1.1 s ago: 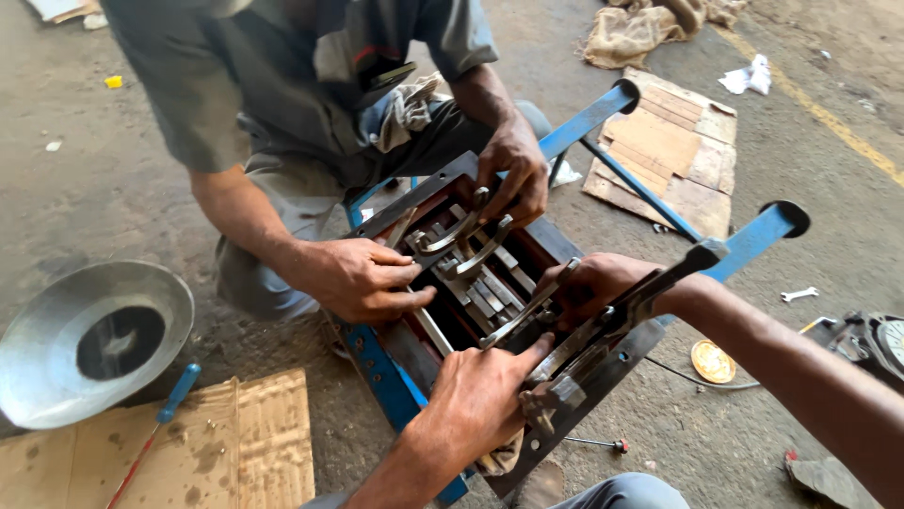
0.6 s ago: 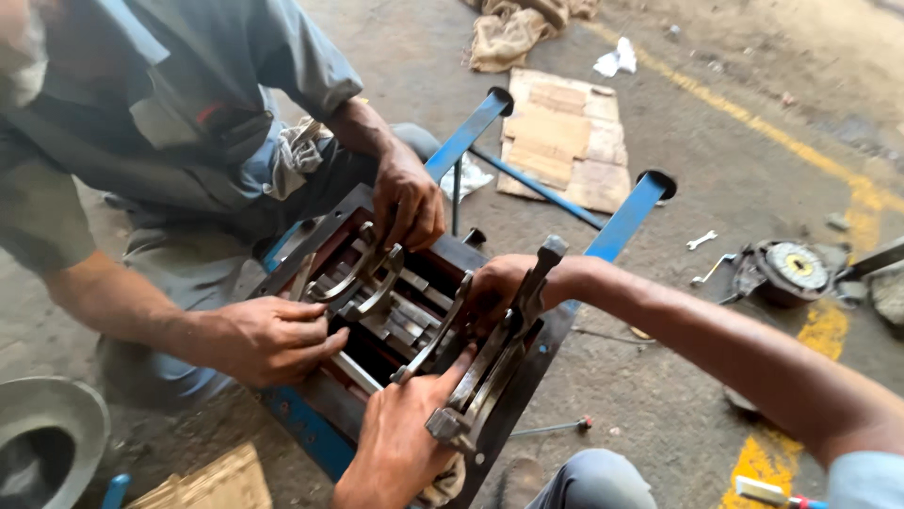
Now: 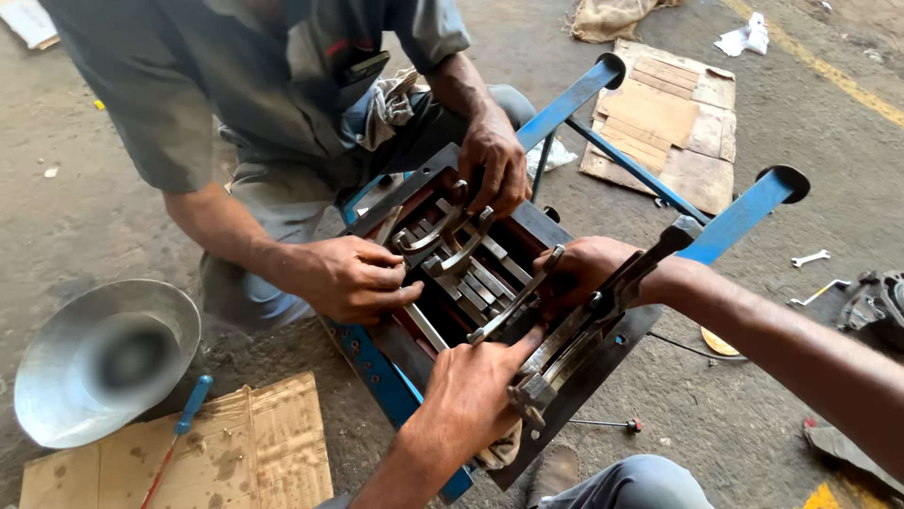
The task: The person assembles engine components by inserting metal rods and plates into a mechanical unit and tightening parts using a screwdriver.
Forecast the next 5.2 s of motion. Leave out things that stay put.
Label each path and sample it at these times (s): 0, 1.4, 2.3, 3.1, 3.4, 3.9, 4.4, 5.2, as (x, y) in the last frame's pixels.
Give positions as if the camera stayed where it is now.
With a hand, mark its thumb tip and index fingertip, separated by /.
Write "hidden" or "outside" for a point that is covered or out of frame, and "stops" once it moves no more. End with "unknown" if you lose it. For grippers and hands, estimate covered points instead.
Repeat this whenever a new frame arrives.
dirty white rag: (499, 450) outside outside (460, 438) (479, 427) hidden hidden hidden
bent steel rod: (421, 321) (421, 321) (421, 321) hidden hidden hidden (444, 298) (440, 298)
left hand: (518, 399)/(537, 324) (525, 488)/(552, 451) (419, 479)/(435, 431) (496, 375)/(485, 349) (506, 351)/(492, 339) (487, 361)/(495, 332) (516, 387)/(501, 333) (527, 356)/(505, 320)
right hand: (551, 312)/(544, 292) (586, 471)/(570, 431) (464, 497)/(472, 451) (556, 415)/(553, 388) (545, 409)/(545, 387) (529, 399)/(533, 380) (568, 323)/(565, 300) (523, 313)/(540, 325)

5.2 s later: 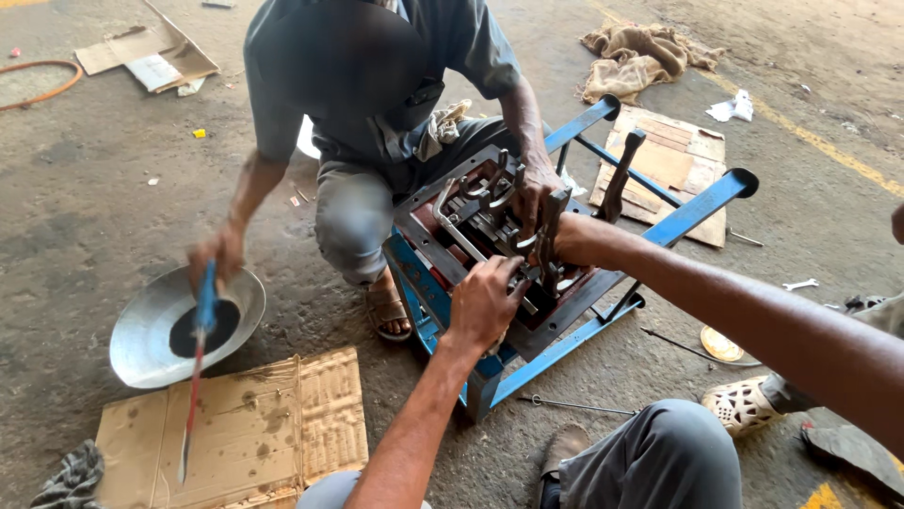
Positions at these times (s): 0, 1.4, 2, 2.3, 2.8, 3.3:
left hand: (534, 282)/(517, 259) (521, 279)/(518, 264) (515, 283)/(516, 267) (516, 286)/(518, 271) (517, 279)/(507, 271) (523, 277)/(511, 272)
right hand: (531, 254)/(545, 267) (530, 340)/(518, 320) (527, 331)/(520, 320) stops

